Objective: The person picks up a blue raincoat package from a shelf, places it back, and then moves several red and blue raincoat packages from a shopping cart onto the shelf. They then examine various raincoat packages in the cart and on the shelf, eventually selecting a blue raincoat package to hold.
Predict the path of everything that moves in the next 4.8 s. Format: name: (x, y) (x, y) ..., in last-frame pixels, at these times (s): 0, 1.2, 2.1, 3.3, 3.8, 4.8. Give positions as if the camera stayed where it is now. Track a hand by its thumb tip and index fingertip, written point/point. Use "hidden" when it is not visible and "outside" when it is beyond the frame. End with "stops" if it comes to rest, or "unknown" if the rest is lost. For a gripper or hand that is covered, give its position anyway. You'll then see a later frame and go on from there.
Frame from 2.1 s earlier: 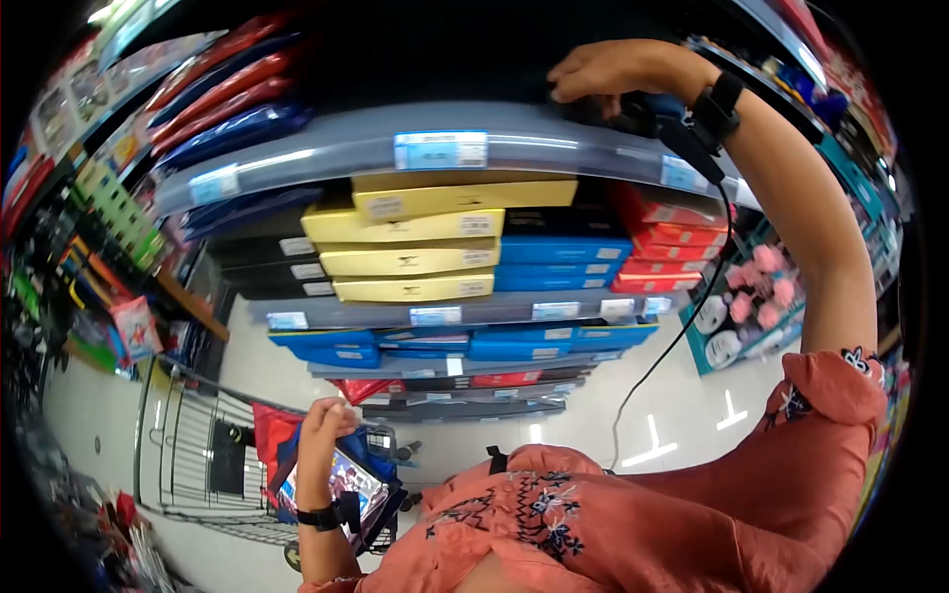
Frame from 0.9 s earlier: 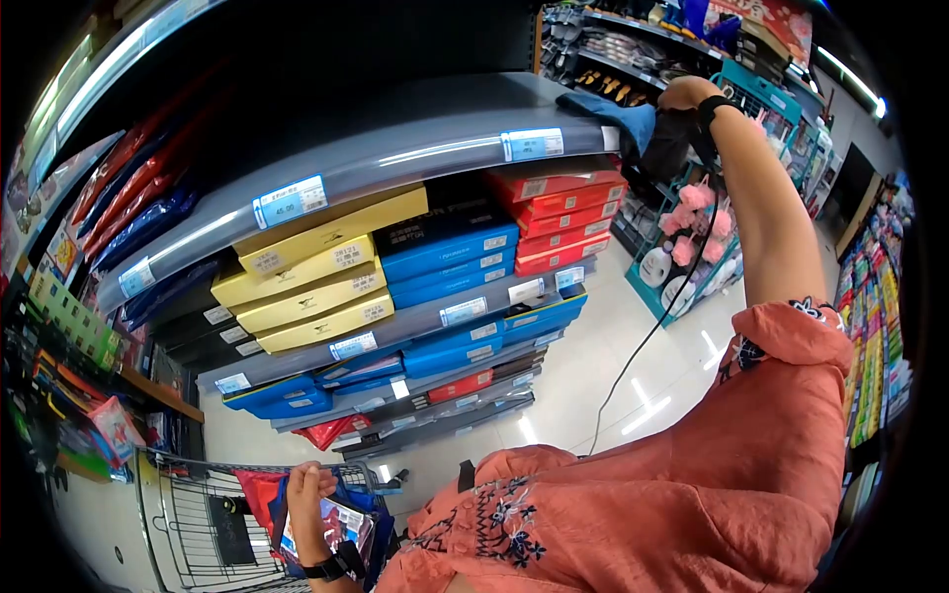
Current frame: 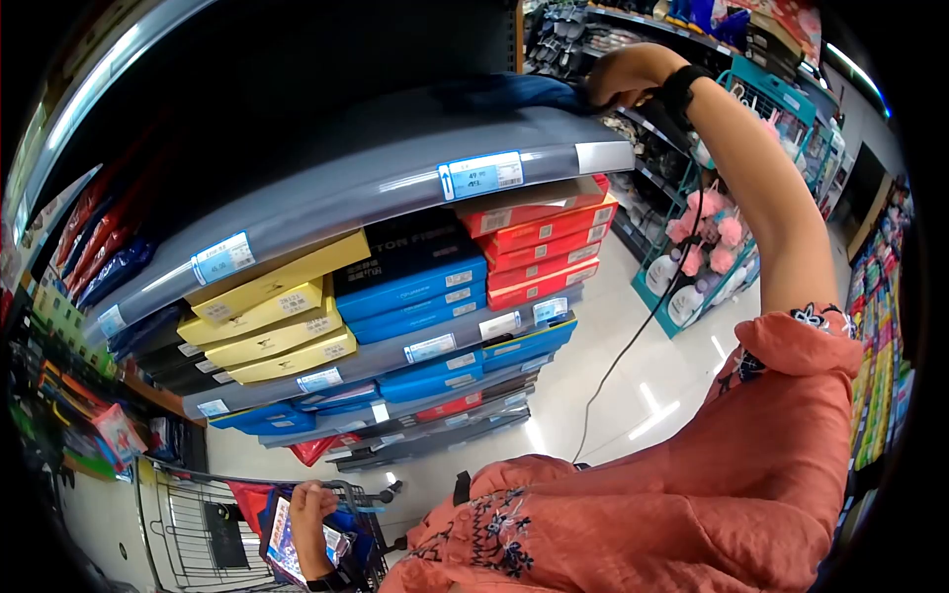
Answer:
gray cleaning cloth: (531, 93) (456, 438) (262, 531) (165, 571) stops
left hand: (314, 487)/(320, 486) (278, 516)/(307, 512) (204, 552)/(221, 551) (175, 587)/(181, 586) (187, 543)/(194, 531) (293, 581)/(302, 583)
right hand: (601, 96)/(601, 97) (469, 409)/(490, 414) (207, 519)/(220, 525) (279, 522)/(283, 520) (231, 582)/(232, 583) (326, 530)/(332, 524)

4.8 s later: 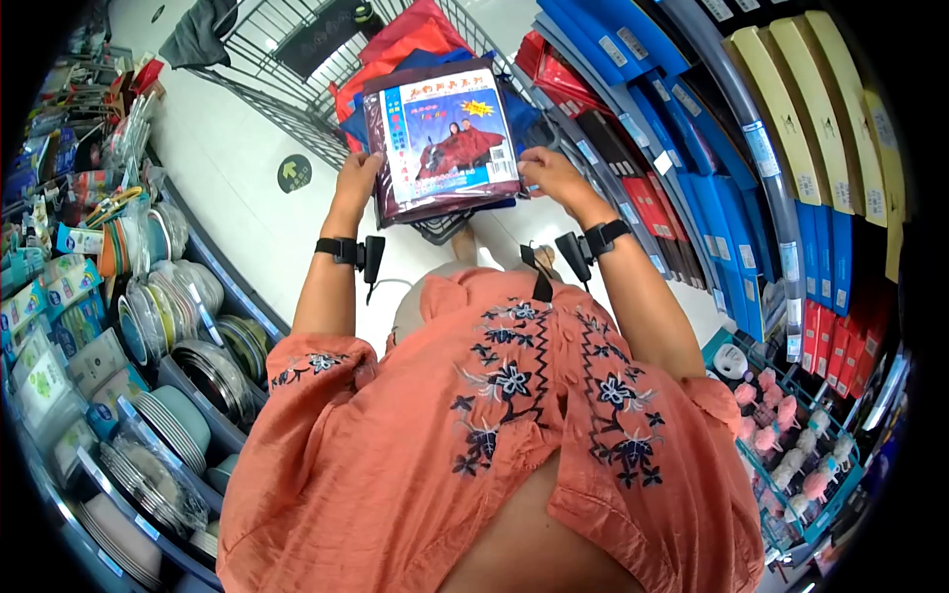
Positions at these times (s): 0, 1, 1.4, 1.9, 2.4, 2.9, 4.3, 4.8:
maroon raincoat package: (445, 141) (446, 142) (452, 136) (455, 127) (441, 35) hidden hidden hidden
left hand: (377, 152)/(378, 160) (389, 161)/(383, 164) (394, 148)/(399, 153) (380, 124)/(392, 122) (264, 69)/(290, 37) unknown
right hand: (520, 165)/(520, 161) (519, 178)/(518, 174) (518, 167)/(516, 166) (539, 125)/(522, 133) (605, 31)/(563, 41) unknown

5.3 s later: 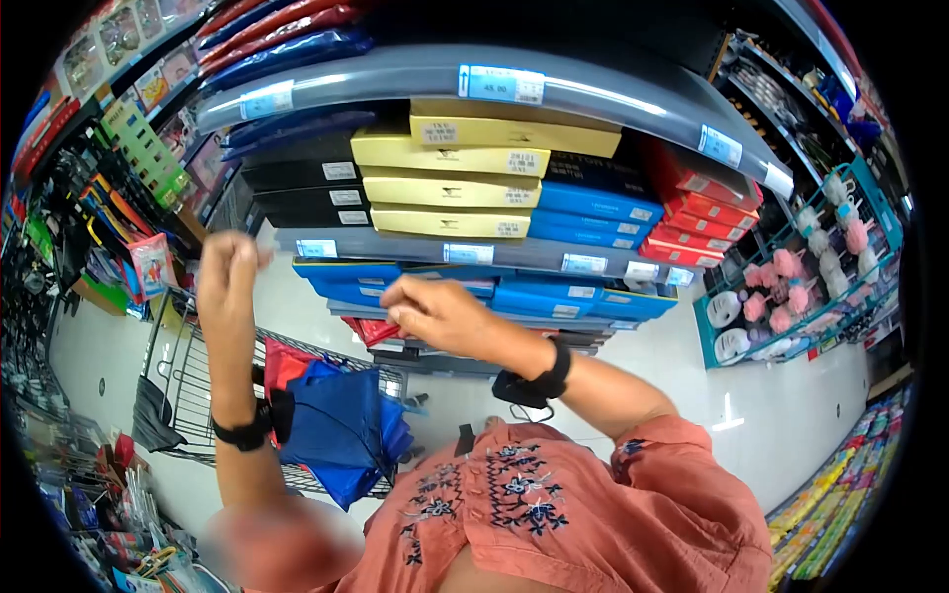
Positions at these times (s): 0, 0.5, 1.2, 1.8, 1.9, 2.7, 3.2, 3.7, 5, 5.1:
navy blue raincoat package: (334, 420) (334, 420) (334, 420) (334, 420) (334, 420) (325, 419) (280, 417) (362, 439) (371, 438) (370, 438)
left hand: (244, 247)/(250, 243) (304, 429)/(308, 430) (314, 494)/(319, 496) (293, 542)/(301, 543) (301, 531)/(308, 531) (317, 443)/(329, 453) (283, 423)/(295, 428) (327, 470)/(334, 476) (356, 482)/(356, 489) (355, 481)/(357, 488)
right hand: (395, 314)/(386, 306) (382, 376)/(379, 377) (375, 418)/(376, 422) (377, 424)/(380, 426) (379, 426)/(382, 427) (376, 435)/(378, 427) (334, 446)/(322, 416) (396, 420)/(391, 424) (424, 424)/(417, 416) (426, 424)/(418, 415)

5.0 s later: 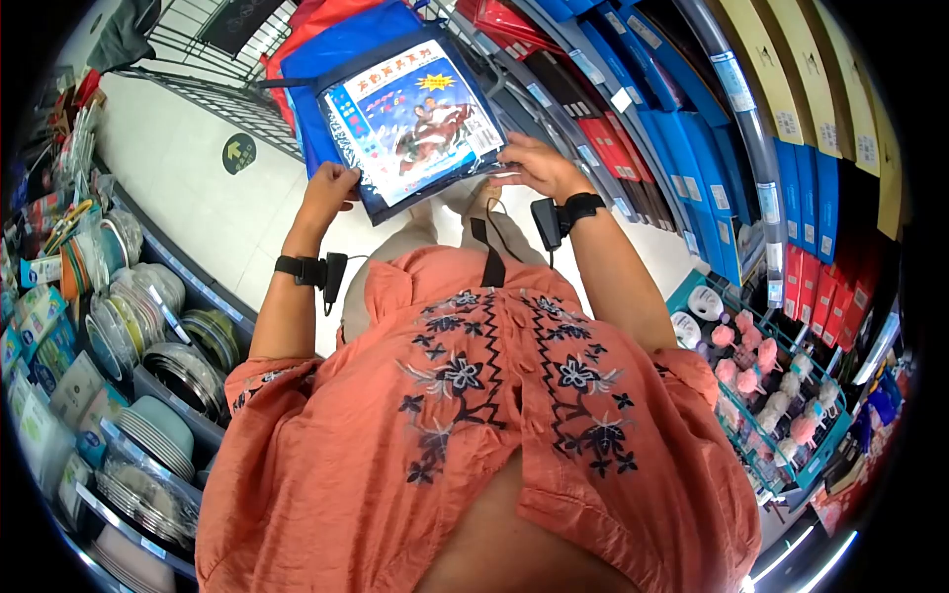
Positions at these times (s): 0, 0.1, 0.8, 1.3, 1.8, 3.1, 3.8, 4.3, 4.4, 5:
left hand: (359, 169)/(350, 177) (358, 168)/(351, 177) (358, 166)/(352, 176) (359, 165)/(357, 178) (352, 155)/(358, 146) unknown
right hand: (500, 155)/(489, 138) (501, 156)/(491, 138) (500, 151)/(499, 139) (498, 147)/(500, 137) (484, 125)/(473, 126) unknown

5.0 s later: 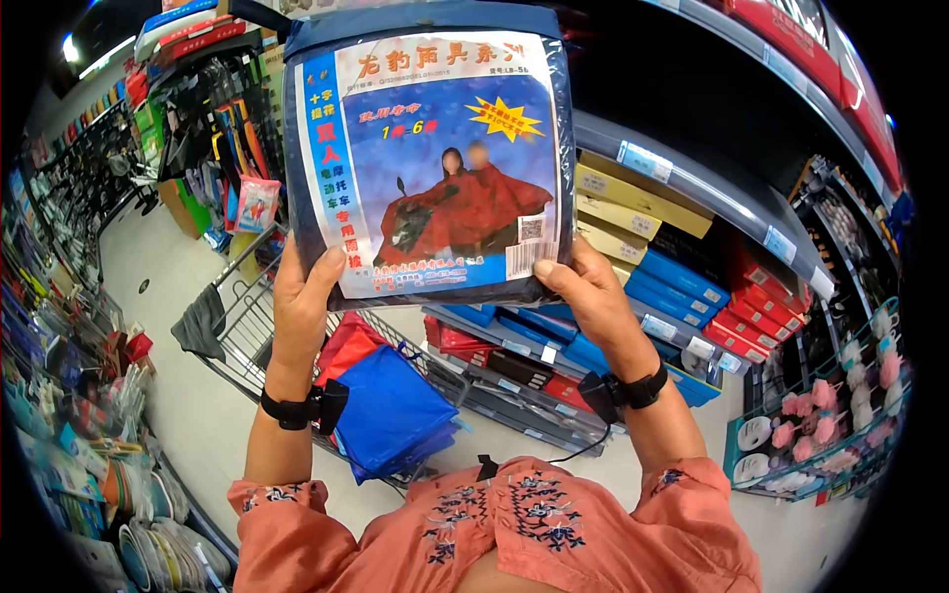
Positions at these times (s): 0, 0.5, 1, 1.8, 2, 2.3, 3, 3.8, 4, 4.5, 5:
navy blue raincoat package: (429, 157) (411, 181) (379, 201) (452, 228) (468, 230) (527, 254) (602, 263) (621, 274) (620, 278) (612, 288) (597, 318)
left hand: (335, 251)/(332, 209) (322, 291)/(309, 245) (300, 321)/(275, 271) (367, 363)/(331, 309) (375, 377)/(337, 316) (423, 412)/(383, 344) (513, 402)/(479, 341) (533, 412)/(502, 353) (530, 414)/(498, 356) (523, 427)/(490, 369) (511, 437)/(474, 383)
right hand: (544, 266)/(528, 228) (541, 282)/(521, 245) (518, 291)/(498, 261) (583, 320)/(558, 281) (600, 330)/(577, 284) (644, 360)/(620, 310) (678, 356)/(659, 315) (688, 362)/(668, 330) (689, 364)/(667, 332) (683, 368)/(663, 338) (677, 376)/(653, 343)

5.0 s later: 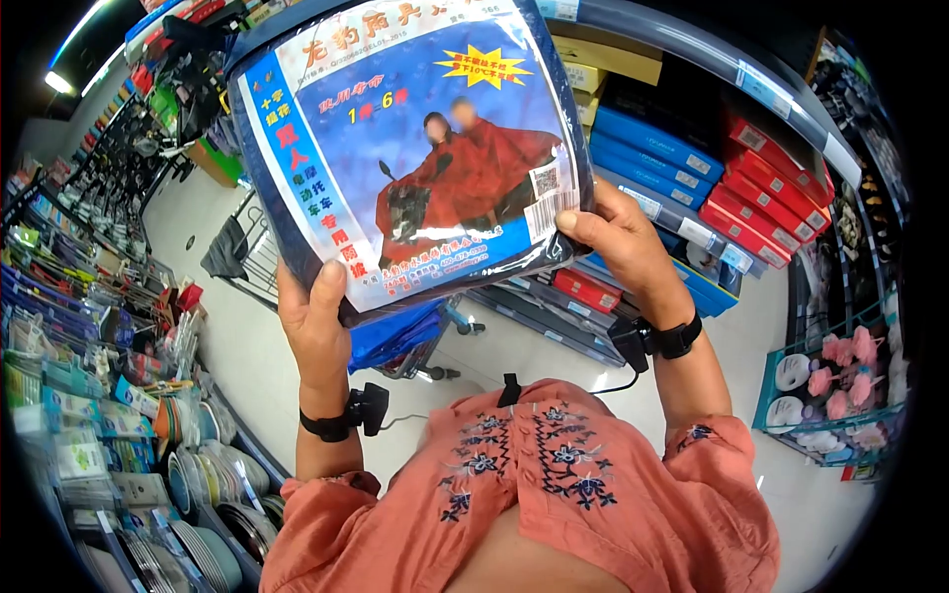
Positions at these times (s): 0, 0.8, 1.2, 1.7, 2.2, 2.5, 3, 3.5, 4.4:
navy blue raincoat package: (412, 145) (398, 143) (378, 113) (370, 80) (359, 42) (351, 4) outside outside outside
left hand: (329, 267)/(308, 221) (323, 254)/(312, 215) (305, 218)/(298, 182) (302, 182)/(299, 151) (291, 148)/(288, 117) (281, 94)/(286, 67) (290, 23)/(300, 6) outside outside
right hand: (565, 219)/(542, 183) (544, 205)/(524, 177) (521, 169)/(504, 146) (505, 133)/(492, 109) (481, 97)/(473, 77) (455, 31)/(450, 22) outside outside outside

